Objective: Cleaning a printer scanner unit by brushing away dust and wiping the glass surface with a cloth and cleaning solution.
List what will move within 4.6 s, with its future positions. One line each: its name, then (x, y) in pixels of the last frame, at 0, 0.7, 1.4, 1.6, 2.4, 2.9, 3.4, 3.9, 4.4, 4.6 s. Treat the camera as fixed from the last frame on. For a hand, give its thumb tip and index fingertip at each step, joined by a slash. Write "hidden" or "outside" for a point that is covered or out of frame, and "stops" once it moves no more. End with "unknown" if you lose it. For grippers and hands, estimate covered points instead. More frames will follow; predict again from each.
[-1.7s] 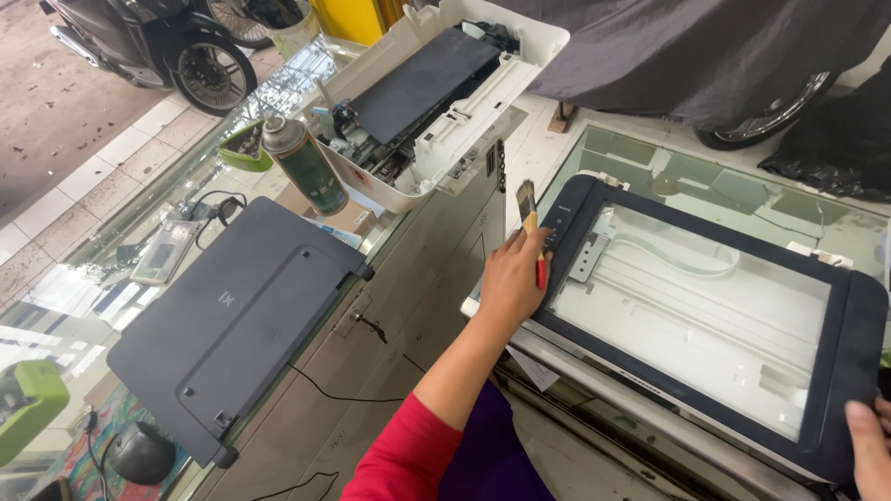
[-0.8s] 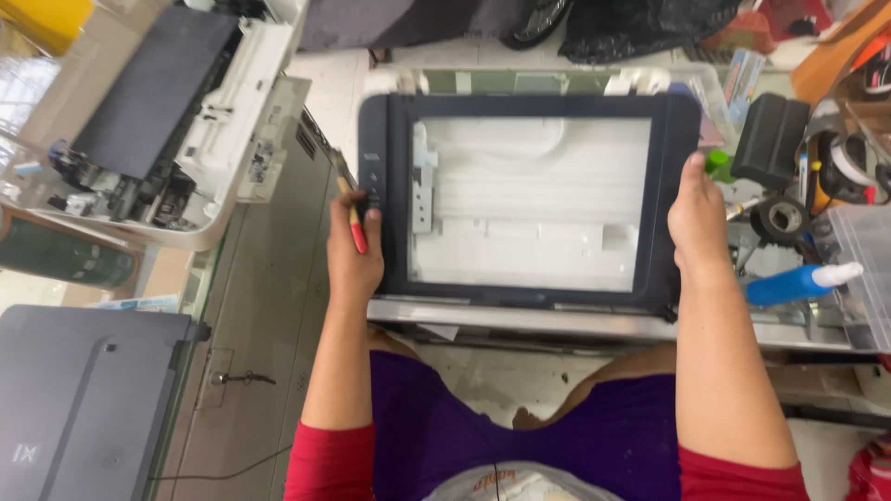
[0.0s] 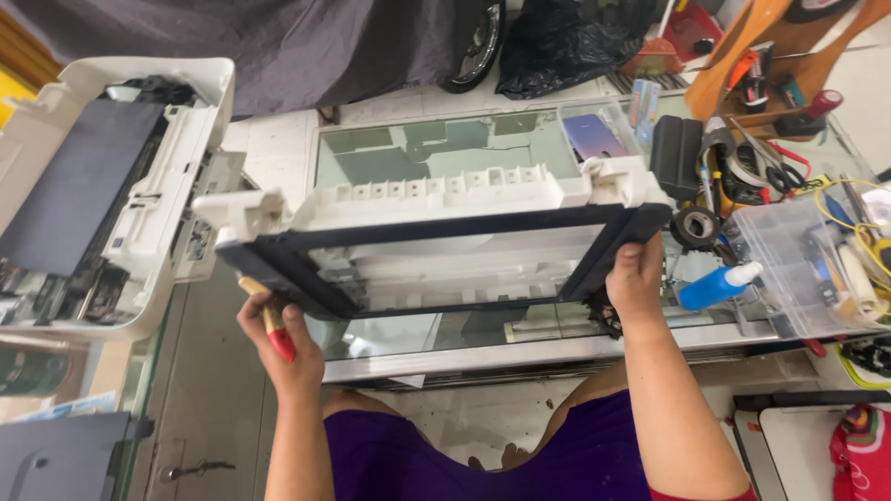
black and white scanner unit with glass: (443, 244) (439, 231) (448, 231) (454, 227) (451, 230) (452, 235) (452, 242) (458, 248) (455, 246) (450, 247)
paintbrush with red-tipped wooden handle: (265, 309) (407, 282) (587, 100) (556, 77) (562, 32) (559, 67) (578, 90) (713, 92) (708, 119) (669, 88)
left hand: (284, 312)/(265, 300) (421, 307)/(424, 269) (584, 106)/(580, 103) (582, 81)/(583, 81) (585, 29)/(569, 49) (574, 61)/(538, 91) (604, 75)/(585, 95) (705, 115)/(705, 87) (728, 101)/(734, 84) (674, 104)/(673, 93)
right hand: (634, 240)/(641, 189) (616, 207)/(599, 198) (609, 178)/(588, 181) (604, 171)/(587, 175) (604, 176)/(585, 194) (608, 189)/(589, 205) (612, 209)/(591, 208) (610, 216)/(590, 216) stops

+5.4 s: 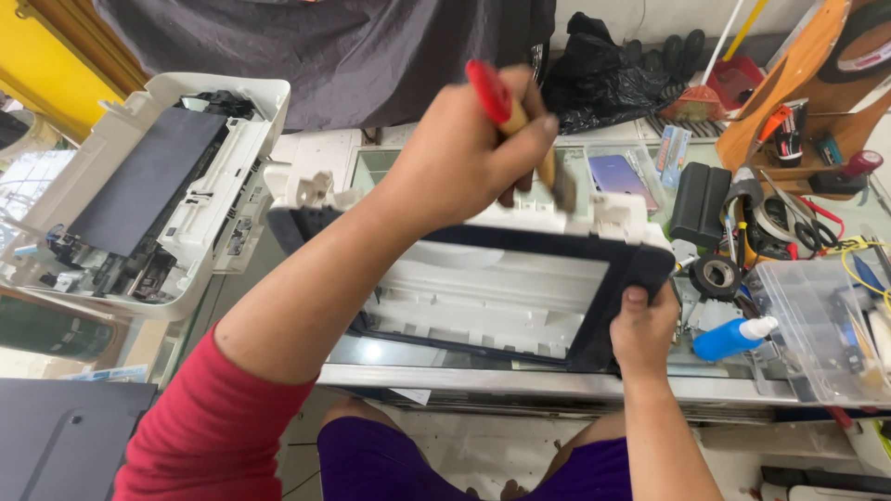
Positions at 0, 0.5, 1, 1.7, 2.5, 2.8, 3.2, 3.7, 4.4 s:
black and white scanner unit with glass: (473, 276) (474, 297) (469, 300) (443, 267) (472, 271) (471, 264) (476, 290) (493, 302) (501, 315)
paintbrush with red-tipped wooden handle: (521, 132) (474, 172) (539, 158) (605, 320) (620, 217) (620, 153) (489, 169) (480, 114) (390, 160)
left hand: (555, 125)/(539, 143) (511, 220)/(482, 203) (576, 177)/(527, 183) (621, 279)/(606, 293) (610, 229)/(617, 223) (644, 155)/(630, 153) (502, 179)/(509, 181) (483, 125)/(499, 138) (405, 170)/(419, 176)
right hand: (636, 293)/(624, 268) (641, 329)/(636, 299) (637, 334)/(637, 296) (620, 323)/(618, 305) (630, 269)/(610, 252) (630, 253)/(611, 242) (632, 303)/(629, 274) (636, 335)/(646, 299) (654, 348)/(670, 327)

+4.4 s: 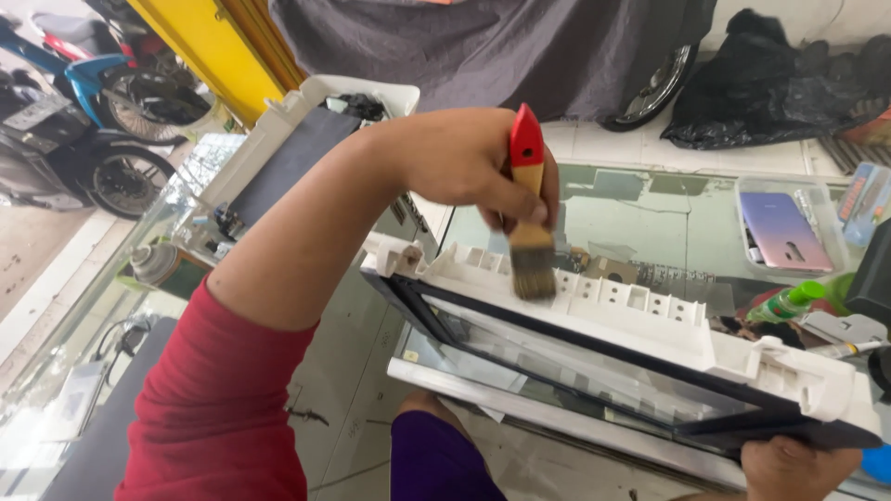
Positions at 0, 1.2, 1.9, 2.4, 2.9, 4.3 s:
black and white scanner unit with glass: (592, 351) (606, 327) (619, 326) (629, 326) (622, 303) (591, 363)
paintbrush with red-tipped wooden handle: (528, 199) (474, 162) (509, 146) (460, 144) (357, 307) (388, 386)
left hand: (543, 213)/(555, 219) (505, 192)/(464, 196) (528, 179)/(506, 169) (483, 161)/(476, 171) (386, 324)/(388, 311) (415, 407)/(409, 394)
right hand: (783, 439)/(811, 420) (785, 407)/(787, 406) unknown

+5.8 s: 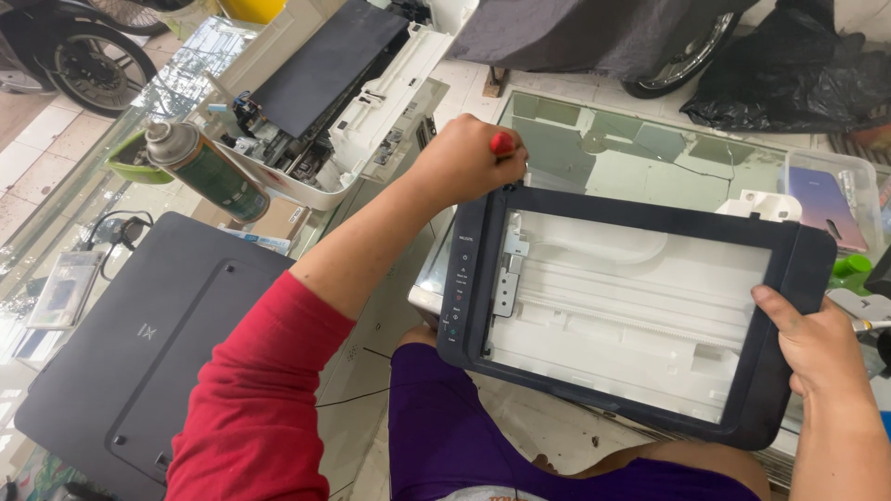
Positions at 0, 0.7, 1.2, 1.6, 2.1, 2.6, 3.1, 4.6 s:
paintbrush with red-tipped wooden handle: (504, 153) (500, 146) (455, 152) (444, 137) (453, 134) (453, 131) (503, 142) (452, 201)
left hand: (517, 152)/(502, 166) (509, 132)/(505, 155) (463, 154)/(463, 171) (449, 135)/(464, 150) (459, 142)/(471, 147) (459, 124)/(478, 131) (513, 135)/(481, 147) (454, 195)/(466, 198)
right hand: (762, 284)/(774, 289) (762, 284)/(778, 283) (768, 287)/(787, 284) (767, 290)/(783, 290) (768, 289)/(786, 290) (767, 290)/(788, 287) (762, 288)/(788, 287) (760, 289)/(836, 276)

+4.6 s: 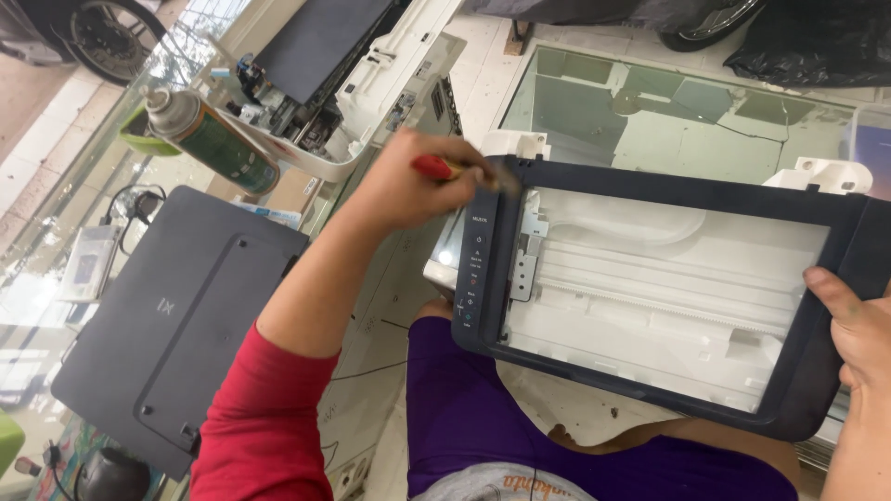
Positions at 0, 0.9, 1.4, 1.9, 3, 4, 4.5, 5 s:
black and white scanner unit with glass: (661, 292) (661, 290) (663, 290) (665, 291) (655, 290) (641, 281) (645, 287) (716, 241)
paintbrush with red-tipped wooden handle: (466, 173) (481, 223) (448, 227) (459, 334) (471, 128) (502, 87) (457, 223) (450, 196)
left hand: (468, 166)/(482, 169) (489, 222)/(504, 239) (451, 242)/(469, 223) (461, 339)/(479, 329) (482, 129)/(495, 140) (503, 92)/(521, 78) (482, 231)/(466, 224) (468, 186)/(457, 171)
right hand: (811, 267)/outside (808, 269)/(832, 296) unknown

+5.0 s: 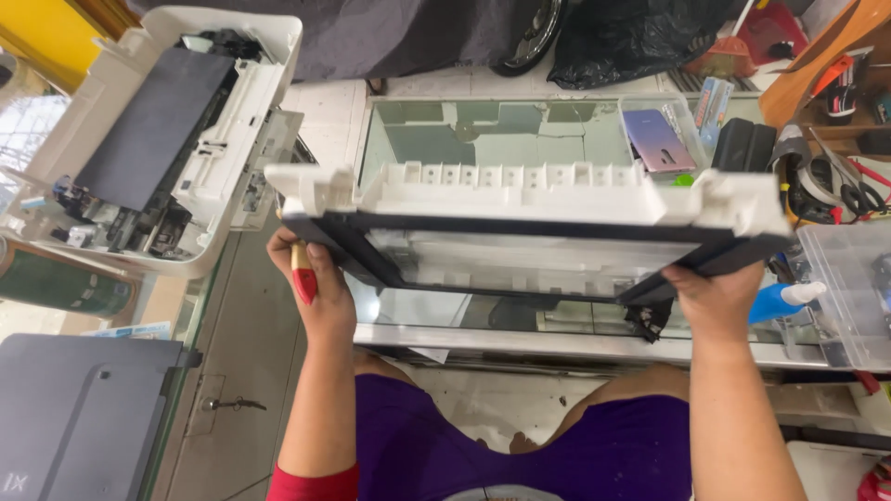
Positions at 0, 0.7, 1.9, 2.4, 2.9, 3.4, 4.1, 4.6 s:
black and white scanner unit with glass: (529, 234) (495, 281) (508, 305) (506, 305) (523, 305) (529, 312) (496, 301) (489, 293)
paintbrush with red-tipped wooden handle: (299, 262) (280, 286) (311, 319) (305, 319) (342, 308) (391, 316) (451, 266) (604, 311)
left hand: (311, 248)/(302, 237) (303, 288)/(287, 266) (331, 358)/(316, 319) (323, 348)/(315, 309) (347, 312)/(353, 297) (389, 322)/(391, 338) (447, 275)/(454, 262) (606, 326)/(609, 325)
right hand: (671, 267)/(720, 196) (670, 329)/(683, 264) (646, 309)/(649, 296) (634, 308)/(630, 298) (634, 304)/(629, 300) (625, 326)/(632, 313) (627, 325)/(628, 312) (627, 314)/(616, 296)

